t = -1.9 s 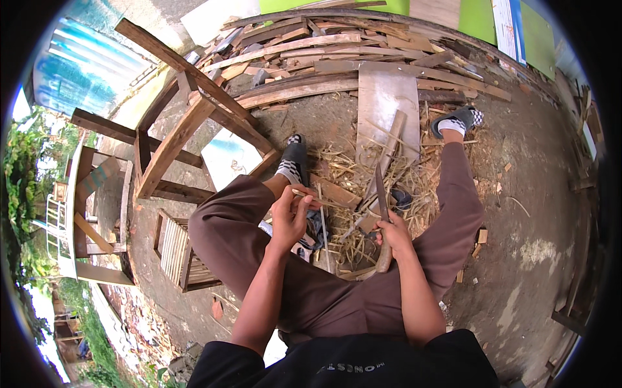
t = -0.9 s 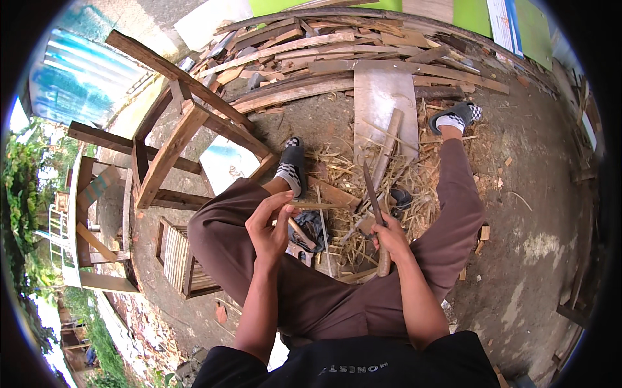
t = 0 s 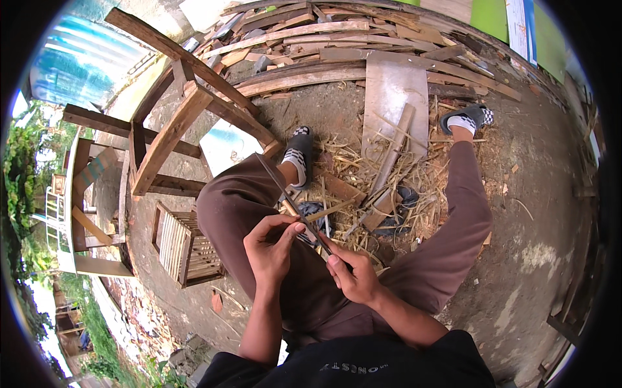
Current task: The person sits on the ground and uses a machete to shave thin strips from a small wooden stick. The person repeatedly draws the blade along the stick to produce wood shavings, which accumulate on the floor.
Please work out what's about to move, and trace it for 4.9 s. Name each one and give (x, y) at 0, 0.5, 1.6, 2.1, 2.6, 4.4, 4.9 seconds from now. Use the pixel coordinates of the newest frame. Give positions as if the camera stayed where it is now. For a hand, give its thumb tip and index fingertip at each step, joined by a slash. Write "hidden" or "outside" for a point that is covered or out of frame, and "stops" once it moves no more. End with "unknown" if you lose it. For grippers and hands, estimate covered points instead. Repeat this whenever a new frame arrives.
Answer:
machete with wooden handle: (299, 213) (300, 214) (316, 209) (328, 209) (332, 205) (357, 226) (354, 212)
thin wooden stick: (321, 213) (325, 213) (320, 208) (322, 211) (315, 212) (321, 227) (322, 224)
left hand: (299, 222)/(293, 221) (299, 229)/(292, 228) (293, 221)/(287, 224) (297, 225)/(290, 227) (293, 221)/(287, 224) (309, 235)/(305, 236) (297, 238)/(291, 239)
right hand: (331, 258)/(322, 234) (334, 257)/(326, 236) (342, 244)/(335, 229) (347, 233)/(342, 220) (349, 225)/(345, 212) (387, 242)/(389, 236) (384, 229)/(385, 224)

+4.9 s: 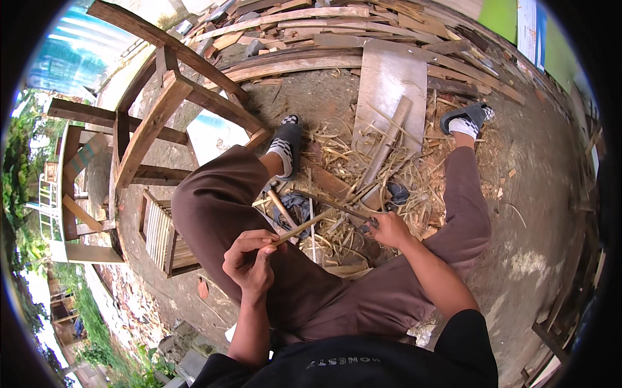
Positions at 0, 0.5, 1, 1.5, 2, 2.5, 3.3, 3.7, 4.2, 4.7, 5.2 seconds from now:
machete with wooden handle: (340, 208) (334, 211) (347, 206) (352, 204) (317, 215) (335, 207) (305, 206) (300, 203) (298, 209) (312, 199) (306, 205)
thin wooden stick: (299, 229) (292, 218) (293, 209) (291, 210) (292, 207) (289, 207) (288, 188) (287, 181) (291, 178) (284, 181) (289, 182)
left hand: (272, 244)/(267, 243) (281, 231)/(278, 230) (271, 229)/(268, 227) (267, 234)/(264, 233) (269, 231)/(269, 229) (267, 228)/(266, 227) (252, 211)/(273, 219) (249, 204)/(266, 216) (250, 201)/(266, 217) (242, 198)/(259, 212) (247, 202)/(265, 216)
right hand: (370, 227)/(372, 222) (364, 229)/(366, 223) (374, 228)/(377, 223) (373, 231)/(378, 232) (349, 233)/(350, 230) (358, 224)/(359, 219) (325, 227)/(331, 236) (319, 223)/(324, 236) (318, 228)/(322, 237) (326, 221)/(332, 229) (323, 223)/(329, 231)

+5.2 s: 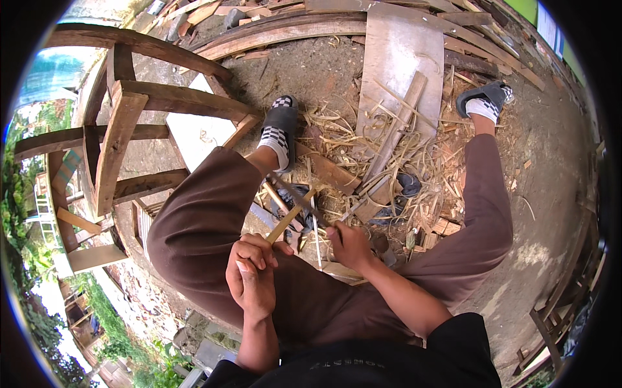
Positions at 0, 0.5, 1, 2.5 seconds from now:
machete with wooden handle: (307, 208) (297, 211) (334, 184) (300, 203)
left hand: (236, 261)/(261, 264) (240, 263)/(265, 266) (239, 258)/(264, 264) (229, 272)/(250, 274)
right hand: (328, 229)/(334, 234) (329, 227)/(333, 228) (344, 208)/(348, 221) (328, 227)/(337, 233)

